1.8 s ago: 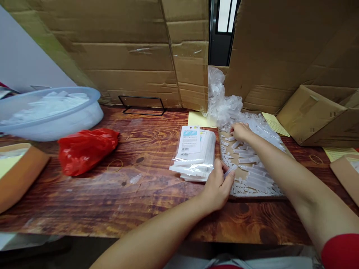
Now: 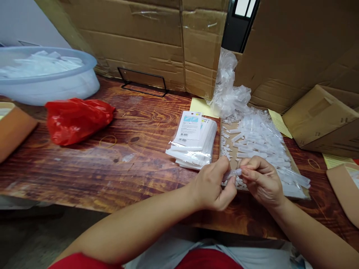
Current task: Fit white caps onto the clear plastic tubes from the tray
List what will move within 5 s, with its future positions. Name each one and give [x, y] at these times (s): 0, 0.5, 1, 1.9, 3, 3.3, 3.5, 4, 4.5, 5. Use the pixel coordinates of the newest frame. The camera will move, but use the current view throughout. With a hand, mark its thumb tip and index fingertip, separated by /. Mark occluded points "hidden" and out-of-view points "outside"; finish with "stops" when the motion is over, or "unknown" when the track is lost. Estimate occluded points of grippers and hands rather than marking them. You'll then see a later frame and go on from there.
clear plastic tube: [232, 175] [220, 158] [230, 161] [243, 172] [238, 169] [240, 167] [238, 169] [241, 170] [280, 127] [273, 141]
left hand: [232, 181]/[228, 178] [223, 157]/[218, 158] [230, 166]/[230, 163] [237, 177]/[240, 172] [235, 173]/[233, 171] [236, 172]/[233, 170] [235, 172]/[233, 170] [239, 176]/[236, 176] [237, 167]/[235, 145] [228, 160]/[226, 143]
right hand: [243, 169]/[250, 175] [234, 127]/[227, 132] [231, 123]/[230, 121] [254, 173]/[247, 168] [246, 164]/[247, 171] [245, 167]/[246, 170] [244, 167]/[244, 170] [244, 170]/[244, 175] [280, 129]/[284, 125] [279, 146]/[278, 144]

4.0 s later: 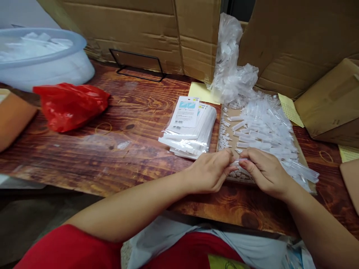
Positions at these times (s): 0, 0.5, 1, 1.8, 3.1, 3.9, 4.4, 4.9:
clear plastic tube: [236, 161] [289, 113] [277, 129] hidden hidden hidden hidden hidden
clear plastic tube: hidden hidden [254, 168] [248, 170] [221, 147] [235, 156] [232, 155] [231, 153]
left hand: [233, 168]/[231, 167] [232, 158]/[231, 133] [223, 150]/[222, 131] [225, 149]/[224, 134] [224, 147]/[223, 146] [227, 157]/[223, 157] [228, 157]/[224, 158] [228, 153]/[221, 155]
right hand: [240, 161]/[240, 167] [289, 115]/[294, 111] [285, 135]/[284, 133] [253, 176]/[252, 174] [237, 155]/[231, 157] [246, 159]/[250, 144] [241, 155]/[241, 160] [243, 151]/[240, 151]

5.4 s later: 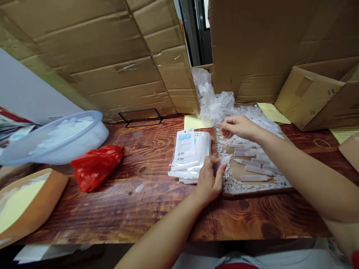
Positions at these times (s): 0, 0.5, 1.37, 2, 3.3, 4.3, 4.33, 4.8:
clear plastic tube: [221, 163] [224, 162] [227, 164] [233, 169] [235, 171] [238, 123] [239, 122] hidden
left hand: [223, 165]/[221, 163] [223, 167]/[222, 162] [226, 169]/[223, 167] [231, 174]/[229, 172] [228, 175]/[233, 179] [228, 170]/[229, 160] stops
right hand: [217, 127]/[222, 134] [222, 123]/[219, 121] [242, 159]/[240, 154] [237, 170]/[238, 170] [234, 162]/[243, 177] [239, 133]/[235, 132] [240, 131]/[236, 130] [253, 128]/[253, 128]

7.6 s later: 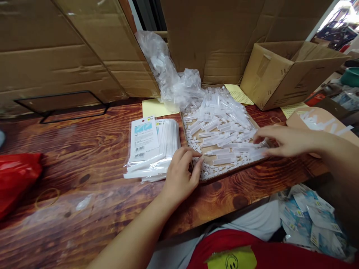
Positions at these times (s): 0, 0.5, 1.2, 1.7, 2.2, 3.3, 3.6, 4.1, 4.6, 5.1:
small bunch of clear plastic tubes: [225, 158] [225, 158] [199, 155] [186, 154] [183, 154] [193, 156] [196, 158] [206, 162] [196, 160] [201, 162]
left hand: [200, 160]/[201, 158] [200, 159]/[200, 155] [191, 159]/[193, 144] [193, 153]/[189, 158] [192, 152]/[193, 157] [200, 158]/[195, 158] [201, 159]/[194, 161] [201, 168]/[203, 169] [204, 160]/[201, 162] [205, 163]/[205, 160]
right hand: [260, 153]/[254, 145] [248, 152]/[251, 152] [204, 166]/[197, 148] [220, 170]/[213, 170] [217, 166]/[211, 170] [213, 147]/[206, 151] [214, 149]/[207, 153] [221, 157]/[219, 163] [212, 144]/[221, 139] [201, 160]/[212, 155]

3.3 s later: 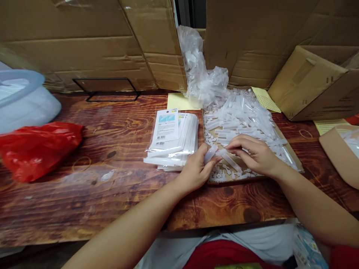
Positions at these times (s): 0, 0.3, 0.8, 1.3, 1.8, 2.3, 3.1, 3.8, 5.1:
small bunch of clear plastic tubes: [211, 154] [213, 157] [223, 163] [214, 158] [219, 162] [220, 160] [215, 163] [216, 163] [212, 157]
left hand: [218, 157]/[213, 157] [218, 159]/[211, 160] [217, 168]/[219, 170] [222, 161]/[217, 162] [222, 164]/[221, 161] [224, 163]/[219, 161] [220, 162]/[215, 168] [225, 160]/[220, 157] [217, 157]/[212, 155]
right hand: [235, 149]/[226, 151] [236, 152]/[227, 154] [241, 162]/[238, 168] [237, 146]/[245, 142] [224, 160]/[234, 157] [226, 158]/[229, 159] [222, 157]/[223, 162] [247, 133]/[238, 134] [230, 103]/[224, 104]

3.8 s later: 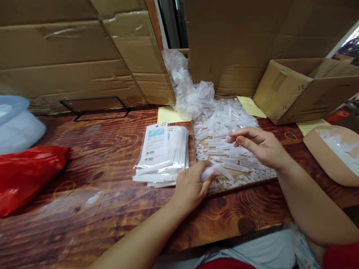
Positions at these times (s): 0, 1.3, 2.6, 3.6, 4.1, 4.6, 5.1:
small bunch of clear plastic tubes: [208, 173] [204, 168] [205, 167] [203, 166] [207, 172] [202, 166] [207, 170]
left hand: [217, 169]/[213, 167] [209, 168]/[205, 165] [212, 167]/[208, 165] [211, 168]/[205, 169] [213, 172]/[208, 172] [211, 167]/[205, 167] [214, 173]/[209, 172]
right hand: [233, 143]/[226, 144] [219, 112]/[214, 114] [209, 116]/[207, 112] [225, 159]/[215, 162] [218, 165]/[224, 169] [225, 164]/[224, 156] [224, 169]/[221, 166]

